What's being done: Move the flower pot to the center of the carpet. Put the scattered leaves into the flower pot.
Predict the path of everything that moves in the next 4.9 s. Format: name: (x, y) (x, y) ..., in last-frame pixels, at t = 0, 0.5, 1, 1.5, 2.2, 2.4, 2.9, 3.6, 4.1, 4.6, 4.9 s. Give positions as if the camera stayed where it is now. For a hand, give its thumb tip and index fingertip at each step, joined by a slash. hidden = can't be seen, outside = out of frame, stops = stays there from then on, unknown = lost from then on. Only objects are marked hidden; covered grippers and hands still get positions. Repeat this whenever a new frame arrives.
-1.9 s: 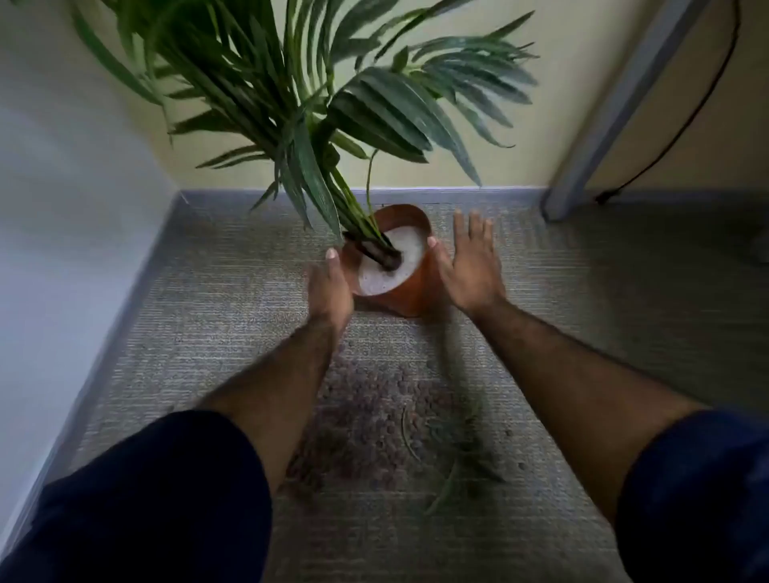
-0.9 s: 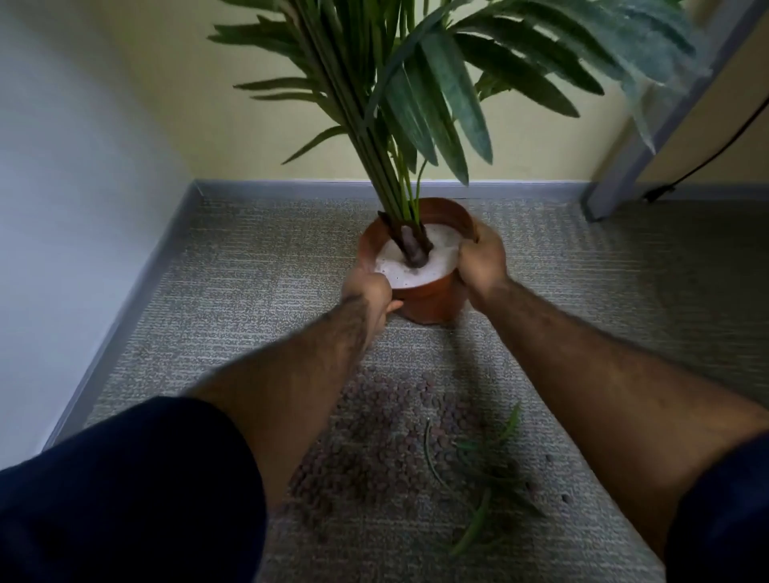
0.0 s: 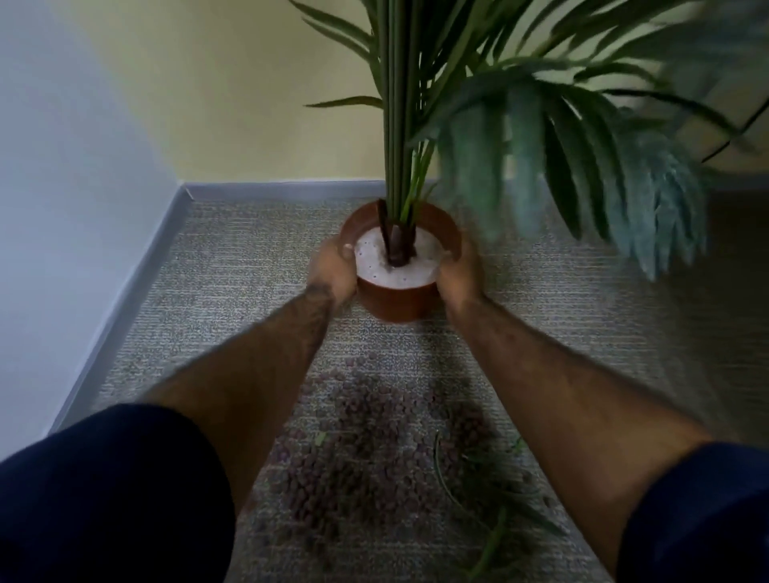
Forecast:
bunch of loose green leaves: (495, 514) (495, 514) (495, 514) (431, 470) (467, 492) (472, 500) (479, 536) (455, 499) (387, 345) (371, 224) (386, 284)
long green leaf: (511, 448) (511, 448) (511, 448) (498, 433) (469, 433) (491, 427) (522, 488) (539, 449) (490, 413) (406, 275) (416, 261)
brown clay pebbles: (375, 457) (375, 457) (375, 457) (385, 466) (395, 491) stops
left hand: (347, 241)/(354, 250) (362, 272)/(356, 272) (234, 481)/(201, 492) (330, 457)/(297, 428) (459, 493)/(442, 443) (449, 485)/(449, 464) outside/(471, 544) (460, 530)/(468, 515) (386, 375)/(390, 375) (382, 227)/(388, 220) (364, 230)/(391, 224)
right hand: (447, 253)/(455, 233) (445, 243)/(442, 232) (629, 535)/(633, 540) (429, 482)/(458, 444) (480, 418)/(467, 408) (496, 418)/(493, 421) (497, 438)/(495, 438) (519, 484)/(495, 466) (476, 394)/(481, 391) (419, 235)/(414, 239) (436, 228)/(433, 225)

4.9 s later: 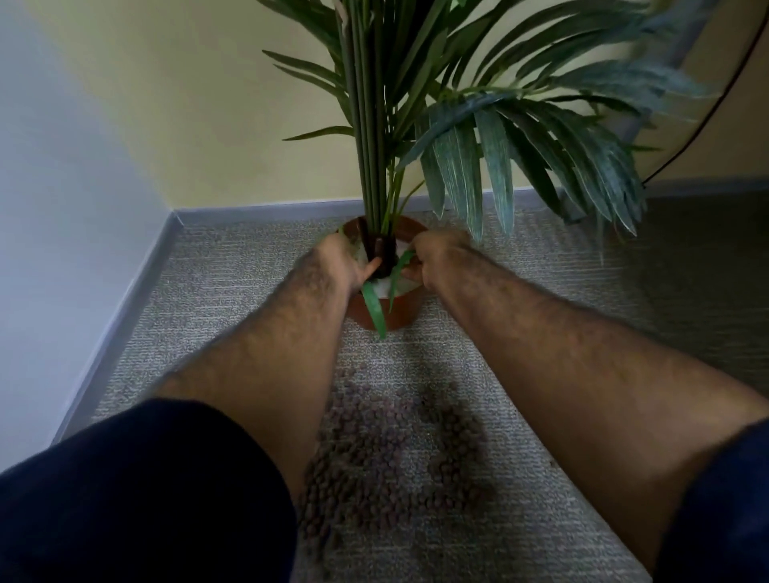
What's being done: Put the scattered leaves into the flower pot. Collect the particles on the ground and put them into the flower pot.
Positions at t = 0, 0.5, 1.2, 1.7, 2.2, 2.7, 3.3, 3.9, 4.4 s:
bunch of loose green leaves: (370, 295) (355, 280) stops
long green leaf: hidden (334, 309) (318, 304) (319, 305) (281, 204) (321, 238) (360, 272) stops
long green leaf: hidden hidden (342, 372) (362, 346) (372, 309) (432, 229) hidden hidden hidden
brown clay pebbles: (384, 463) (384, 463) (384, 463) (384, 463) (384, 463) (384, 463) (384, 463) (384, 463) (349, 472)
left hand: (347, 245)/(373, 239) (311, 248)/(314, 248) (314, 340)/(312, 311) (312, 336)/(303, 333) (285, 233)/(293, 260) (352, 259)/(348, 258) (247, 440)/(241, 439) (240, 431)/(213, 426) (259, 419)/(228, 409)
right hand: (415, 240)/(411, 237) (428, 275)/(429, 273) (369, 368)/(358, 363) (355, 380)/(349, 379) (359, 367)/(354, 354) (420, 269)/(418, 279) (530, 420)/(532, 416) (500, 425)/(522, 407) (431, 406)/(451, 379)

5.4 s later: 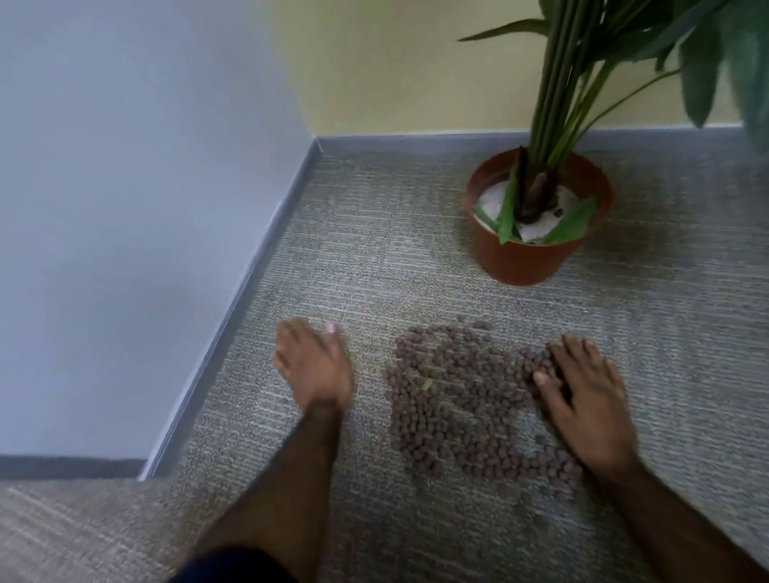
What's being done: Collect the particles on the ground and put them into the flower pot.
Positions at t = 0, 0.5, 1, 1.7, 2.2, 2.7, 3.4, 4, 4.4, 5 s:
brown clay pebbles: (471, 403) (472, 407) (472, 406) (484, 394) (485, 393) (488, 387) (490, 384) (500, 375) (516, 281) (547, 209)
left hand: (327, 326)/(296, 319) (293, 384)/(259, 390) (339, 392)/(314, 378) (479, 454)/(439, 395) (494, 472)/(469, 405) (490, 444)/(475, 403) (493, 402)/(473, 409) (455, 332)/(468, 343) (465, 249)/(488, 237) (511, 169)/(549, 157)
right hand: (541, 372)/(552, 345) (544, 371)/(557, 344) (565, 389)/(581, 363) (488, 460)/(532, 398) (493, 479)/(499, 407) (498, 460)/(492, 406) (502, 380)/(521, 389) (538, 369)/(524, 361) (551, 261)/(529, 247) (585, 179)/(544, 167)

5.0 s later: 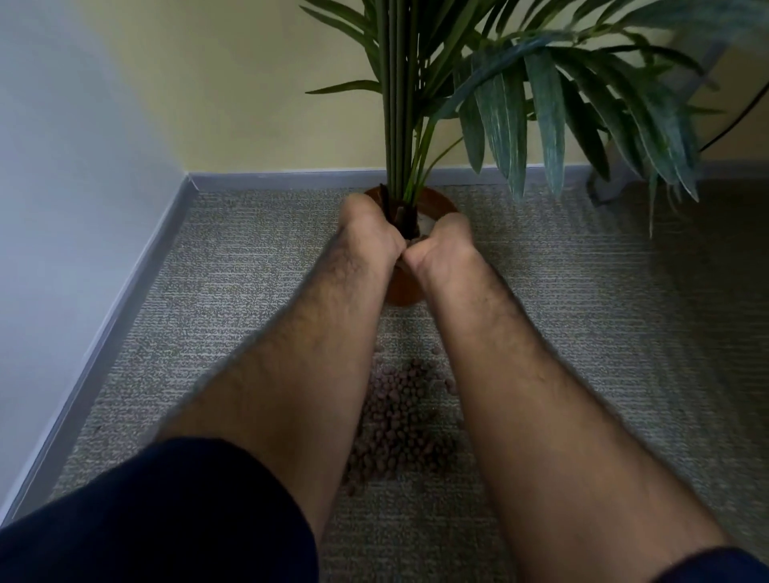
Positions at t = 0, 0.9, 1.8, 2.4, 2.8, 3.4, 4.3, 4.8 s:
brown clay pebbles: (405, 238) (375, 411) (376, 412) (370, 407) (375, 403) (390, 413) (384, 392) (387, 388)
left hand: (372, 205)/(402, 193) (266, 409)/(245, 404) (396, 520)/(348, 474) (247, 449)/(217, 425) (277, 452)/(250, 435) (369, 412)/(344, 376) (386, 426)/(380, 396) (384, 393)/(374, 404)
right hand: (432, 211)/(396, 203) (467, 385)/(488, 361) (492, 371)/(496, 357) (364, 500)/(353, 438) (352, 493)/(331, 460) (421, 410)/(429, 373) (395, 429)/(397, 409) (396, 395)/(409, 395)

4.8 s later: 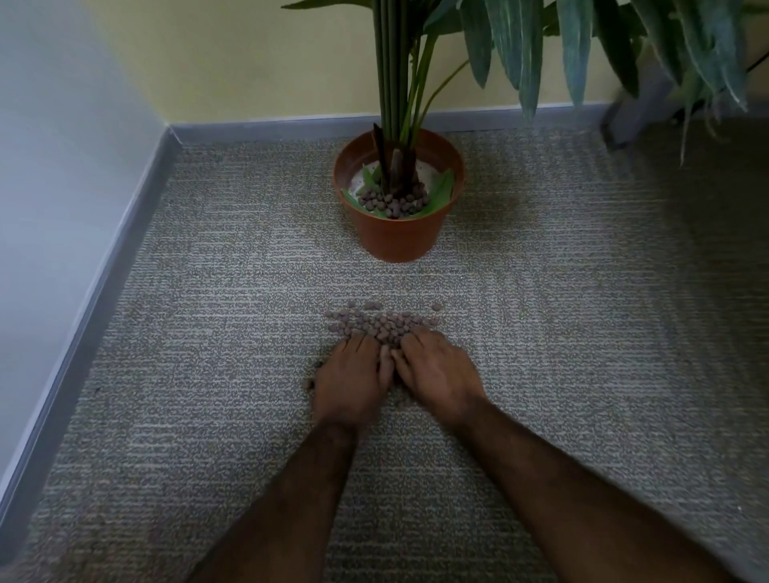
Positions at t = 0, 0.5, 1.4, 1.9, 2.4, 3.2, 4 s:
brown clay pebbles: (387, 346) (396, 357) (408, 213) (396, 289) (384, 363) stops
left hand: (383, 349)/(373, 360) (351, 338)/(364, 344) (359, 186)/(377, 171) unknown
right hand: (395, 351)/(409, 352) (427, 319)/(418, 332) (441, 194)/(408, 182) unknown

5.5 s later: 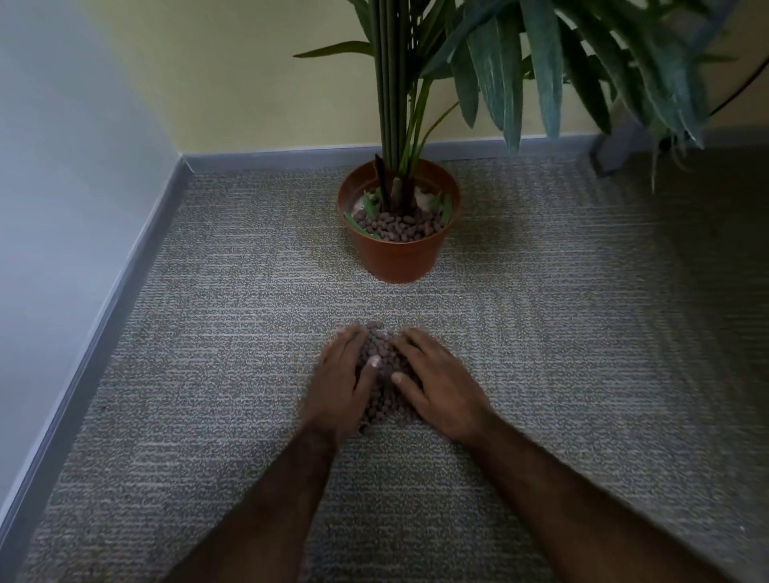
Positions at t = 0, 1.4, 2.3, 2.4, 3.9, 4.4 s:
brown clay pebbles: (383, 375) (380, 361) (384, 362) (386, 364) (403, 252) hidden
left hand: (373, 354)/(362, 328) (378, 381)/(373, 368) (381, 363)/(377, 368) (383, 357)/(378, 368) (351, 233)/(376, 213) unknown
right hand: (394, 370)/(401, 335) (391, 401)/(390, 360) (393, 367)/(401, 364) (391, 362)/(401, 360) (431, 225)/(417, 218) unknown

